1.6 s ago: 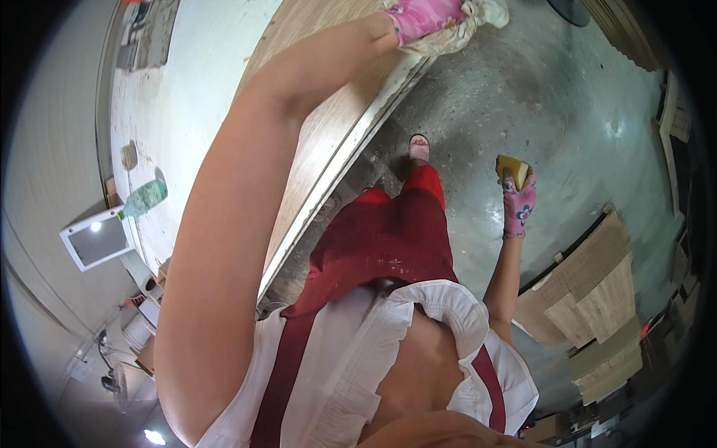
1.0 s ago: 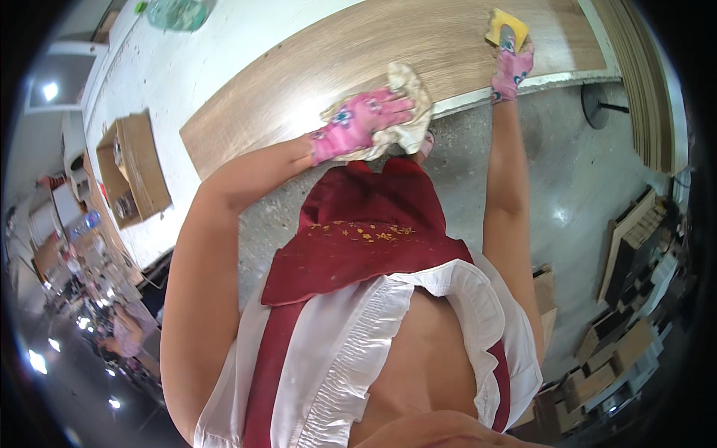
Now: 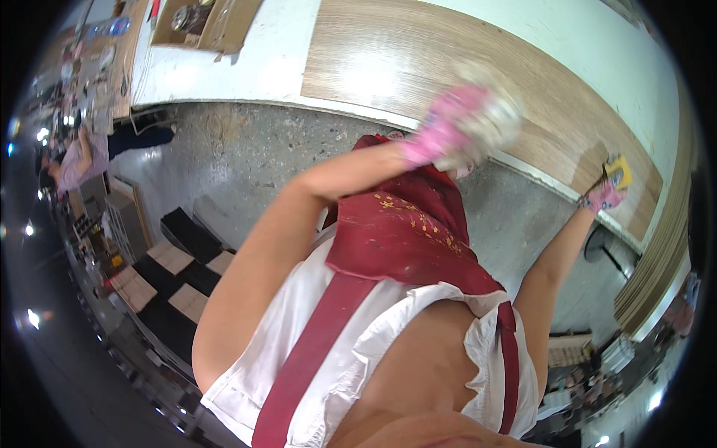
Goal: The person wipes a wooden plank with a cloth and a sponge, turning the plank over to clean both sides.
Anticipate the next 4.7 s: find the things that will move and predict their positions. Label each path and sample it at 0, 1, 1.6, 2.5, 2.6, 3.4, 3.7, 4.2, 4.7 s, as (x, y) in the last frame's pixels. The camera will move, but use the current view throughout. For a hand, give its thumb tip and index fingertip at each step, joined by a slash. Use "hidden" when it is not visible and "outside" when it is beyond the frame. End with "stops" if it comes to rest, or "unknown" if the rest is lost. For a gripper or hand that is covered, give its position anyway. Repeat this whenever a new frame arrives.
crumpled beige cloth: (487, 118) (414, 104) (599, 200) (637, 220) (638, 214) (532, 68) (332, 17) (323, 68) (495, 136)
yellow sponge: (617, 172) (608, 170) (587, 246) (501, 274) (501, 275) (589, 169) (564, 115) (567, 114) (571, 111)
left hand: (481, 122)/(481, 92) (379, 116)/(423, 112) (586, 195)/(607, 210) (640, 212)/(650, 213) (642, 204)/(652, 204) (509, 53)/(534, 36) (320, 9)/outside (305, 65)/(301, 39) (491, 151)/(508, 128)
right hand: (618, 170)/(624, 172) (607, 170)/(619, 179) (586, 251)/(588, 243) (504, 280)/(497, 273) (504, 279)/(498, 273) (591, 182)/(594, 172) (565, 120)/(577, 113) (567, 115)/(579, 114) (573, 110)/(583, 108)

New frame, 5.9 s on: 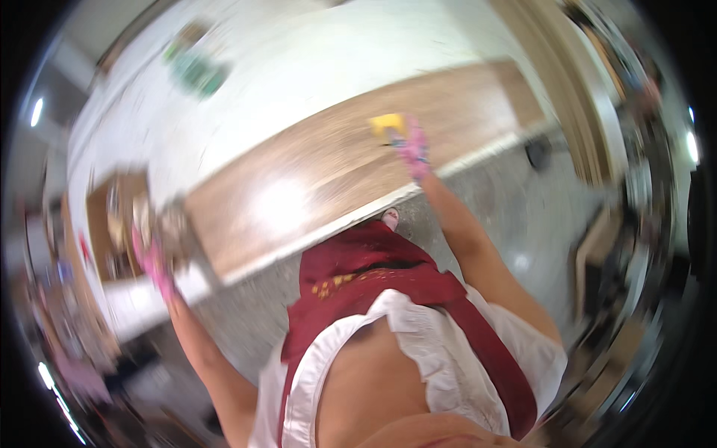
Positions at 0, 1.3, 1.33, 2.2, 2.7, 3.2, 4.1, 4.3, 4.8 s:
yellow sponge: (388, 127) (528, 95) (527, 96) (529, 169) (613, 215) (618, 279) (629, 242) (628, 209) (627, 170)
long wooden plank: (353, 157) (379, 137) (379, 138) (394, 192) (460, 199) (534, 133) (598, 101) (589, 88) (589, 92)
left hand: (164, 227)/(152, 220) (324, 250)/(331, 245) (318, 249)/(327, 245) (324, 242)/(326, 236) (354, 263)/(361, 254) (541, 156)/(536, 161) (593, 110)/(568, 92) (592, 116)/(569, 96) (596, 155)/(588, 140)
right hand: (397, 138)/(405, 117) (530, 95)/(535, 101) (529, 95)/(534, 101) (537, 172)/(532, 168) (617, 219)/(612, 209) (622, 281)/(619, 273) (630, 244)/(629, 239) (623, 215)/(630, 209) (634, 171)/(627, 164)

